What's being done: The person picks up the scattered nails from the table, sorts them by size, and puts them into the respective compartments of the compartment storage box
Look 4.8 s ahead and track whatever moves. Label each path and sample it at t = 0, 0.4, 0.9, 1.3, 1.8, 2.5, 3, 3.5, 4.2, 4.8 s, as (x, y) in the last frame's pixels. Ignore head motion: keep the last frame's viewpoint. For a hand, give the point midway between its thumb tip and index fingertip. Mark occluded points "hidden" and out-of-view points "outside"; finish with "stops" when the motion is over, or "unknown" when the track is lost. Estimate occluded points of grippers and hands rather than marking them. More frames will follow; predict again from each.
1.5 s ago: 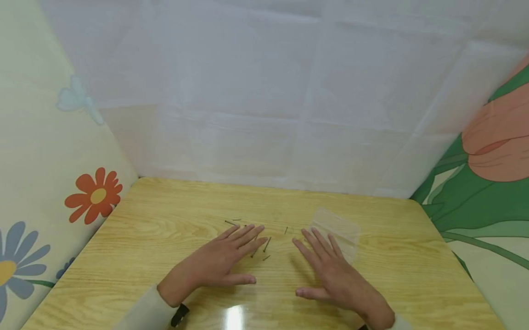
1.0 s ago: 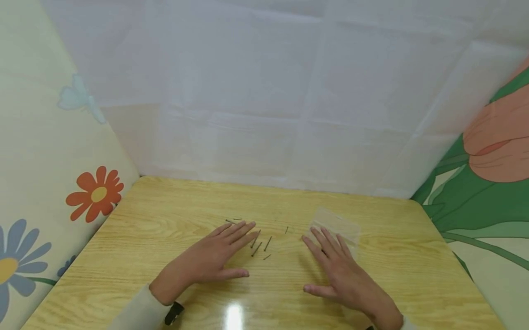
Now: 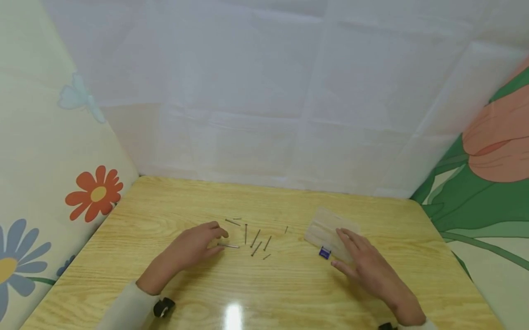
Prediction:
long metal nail: (228, 246) (228, 246) (229, 246) (230, 245) (230, 247) (229, 245) (249, 243) (288, 239) (318, 228) (322, 228)
left hand: (217, 244) (214, 245) (211, 247) (212, 247) (209, 245) (206, 245) (229, 244) (266, 236) (298, 226) (302, 224)
right hand: (325, 246) (335, 244) (342, 241) (341, 243) (339, 244) stops

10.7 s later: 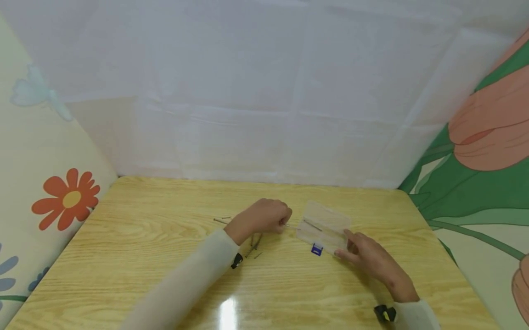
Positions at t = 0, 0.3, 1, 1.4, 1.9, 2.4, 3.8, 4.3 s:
long metal nail: (292, 227) (301, 226) (312, 228) stops
left hand: (268, 222) (280, 222) (295, 225) (298, 222) (292, 225) (278, 228) (233, 240) (230, 237)

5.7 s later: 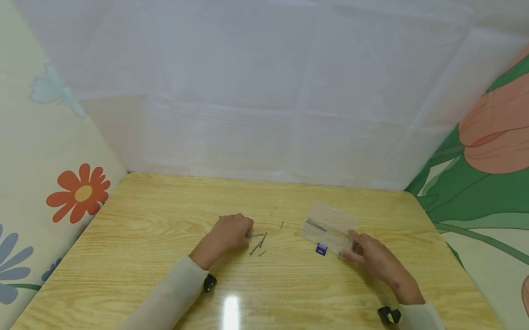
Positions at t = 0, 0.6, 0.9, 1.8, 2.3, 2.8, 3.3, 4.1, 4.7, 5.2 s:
long metal nail: (255, 236) (254, 234) (257, 233) (278, 231) (291, 229) (300, 227) (311, 225) (321, 224) stops
left hand: (232, 235) (234, 234) (236, 233) (257, 231) (270, 228) (279, 225) (290, 224) (302, 223) (301, 220) (296, 220)

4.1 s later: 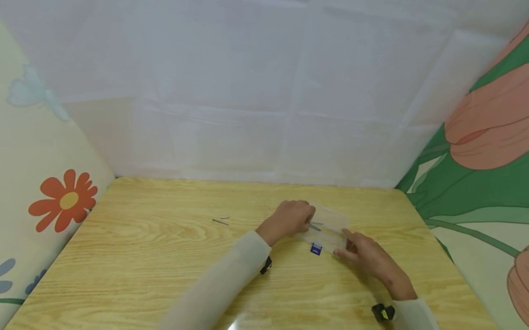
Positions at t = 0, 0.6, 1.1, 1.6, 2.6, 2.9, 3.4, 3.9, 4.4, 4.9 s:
left hand: (296, 223) (295, 221) (290, 220) (269, 224) (218, 217) (208, 219) (206, 220) (206, 224) (200, 224) (200, 225)

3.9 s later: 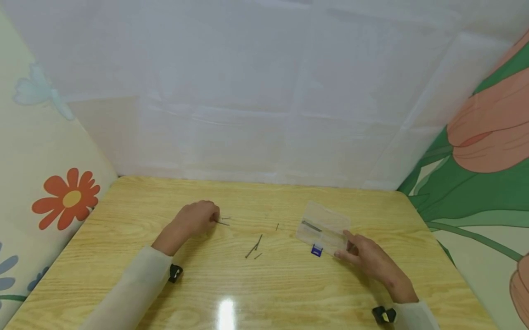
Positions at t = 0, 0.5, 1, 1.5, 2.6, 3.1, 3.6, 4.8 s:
medium metal nail: (222, 223) (220, 224) (221, 225) (226, 226) (267, 231) (291, 231) (307, 230) (310, 229)
left hand: (207, 223) (201, 223) (202, 225) (209, 226) (252, 232) (273, 230) (291, 225) (295, 225)

